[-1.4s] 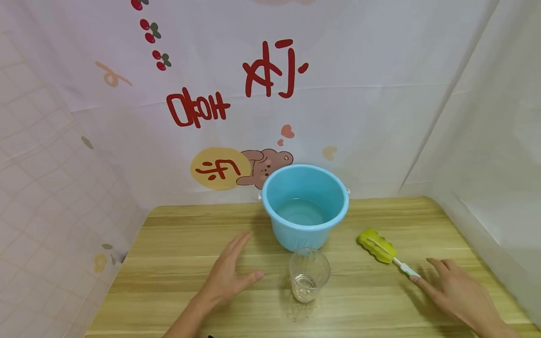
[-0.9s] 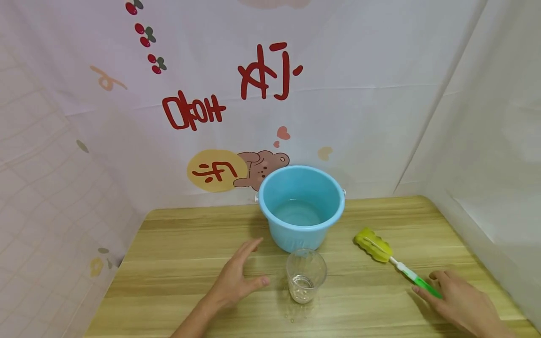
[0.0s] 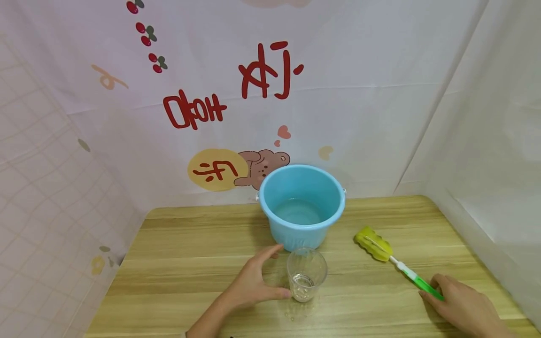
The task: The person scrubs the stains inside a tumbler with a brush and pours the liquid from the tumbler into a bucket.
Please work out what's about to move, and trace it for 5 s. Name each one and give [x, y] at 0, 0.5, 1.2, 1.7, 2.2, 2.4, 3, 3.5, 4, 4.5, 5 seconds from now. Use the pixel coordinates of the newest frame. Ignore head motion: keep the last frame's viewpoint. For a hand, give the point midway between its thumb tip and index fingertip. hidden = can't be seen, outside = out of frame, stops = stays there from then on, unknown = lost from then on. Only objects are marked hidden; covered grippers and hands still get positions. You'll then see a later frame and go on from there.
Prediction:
yellow sponge brush with green and white handle: [400, 265] [400, 264] [402, 261] [402, 260] [403, 259] [403, 259] [402, 258] [405, 258] [411, 252] [413, 247] [418, 241]
left hand: [288, 269] [299, 269] [310, 274] stops
right hand: [427, 294] [430, 293] [435, 287] [432, 283] [434, 283] [435, 284] [437, 283] [441, 286] [446, 284] [448, 279] [451, 275]

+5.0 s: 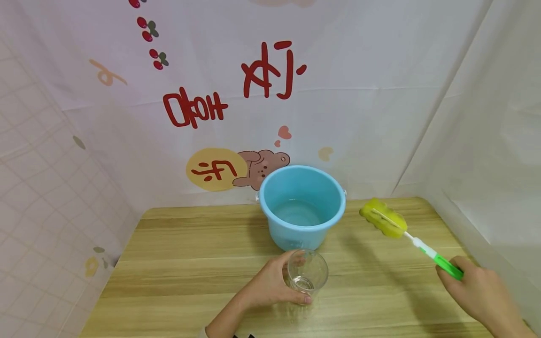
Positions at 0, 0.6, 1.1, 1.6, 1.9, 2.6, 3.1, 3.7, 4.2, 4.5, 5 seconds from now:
yellow sponge brush with green and white handle: [417, 241] [418, 233] [406, 232] [396, 236] [389, 241] [375, 247] [366, 252] [355, 255] [343, 252] [336, 251] [327, 253]
right hand: [449, 274] [448, 266] [440, 264] [438, 261] [432, 262] [421, 259] [416, 257] [406, 252] [387, 242] [377, 236] [364, 233]

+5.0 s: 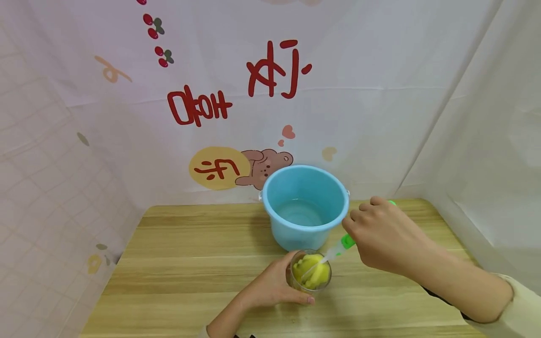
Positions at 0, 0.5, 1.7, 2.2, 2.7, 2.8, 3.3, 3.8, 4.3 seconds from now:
yellow sponge brush with green and white handle: [331, 253] [324, 261] [310, 268] [313, 267] [313, 273] [311, 273] [308, 268] [313, 262] [318, 264]
right hand: [369, 234] [355, 245] [320, 243] [330, 245] [334, 258] [331, 259] [322, 246] [331, 240] [346, 239]

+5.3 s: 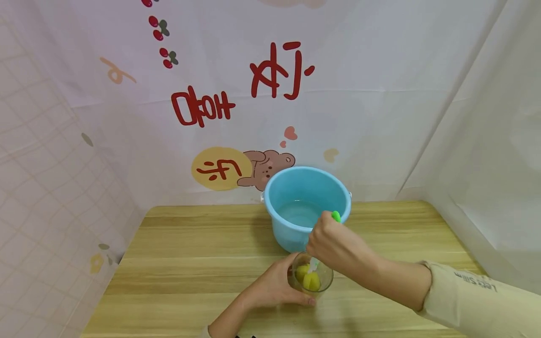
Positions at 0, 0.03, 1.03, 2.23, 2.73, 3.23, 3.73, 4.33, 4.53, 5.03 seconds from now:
yellow sponge brush with green and white handle: [314, 265] [314, 265] [326, 261] [319, 255] [327, 252] [331, 257] [323, 260] [327, 245] [331, 245] [336, 252]
right hand: [334, 243] [334, 242] [356, 234] [346, 231] [360, 227] [370, 232] [360, 234] [362, 218] [368, 220] [377, 228]

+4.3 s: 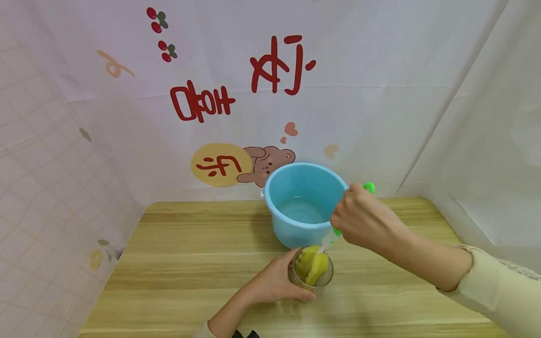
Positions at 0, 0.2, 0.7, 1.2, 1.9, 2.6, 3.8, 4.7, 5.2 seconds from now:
yellow sponge brush with green and white handle: [327, 242] [331, 242] [336, 249] [333, 255] [329, 242] [341, 245] [337, 239] [346, 250] [337, 246]
right hand: [363, 215] [369, 217] [378, 225] [376, 233] [368, 215] [388, 223] [386, 212] [408, 227] [395, 223]

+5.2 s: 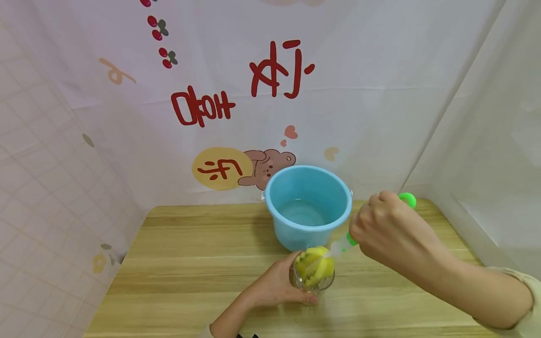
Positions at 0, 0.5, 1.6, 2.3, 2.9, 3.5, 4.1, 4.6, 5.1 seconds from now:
yellow sponge brush with green and white handle: [336, 249] [346, 241] [379, 251] [387, 259] [394, 269] [405, 277] [414, 276] [417, 269] [414, 264]
right hand: [394, 225] [402, 224] [442, 248] [446, 263] [446, 280] [454, 298] [458, 300] [444, 294] [438, 291]

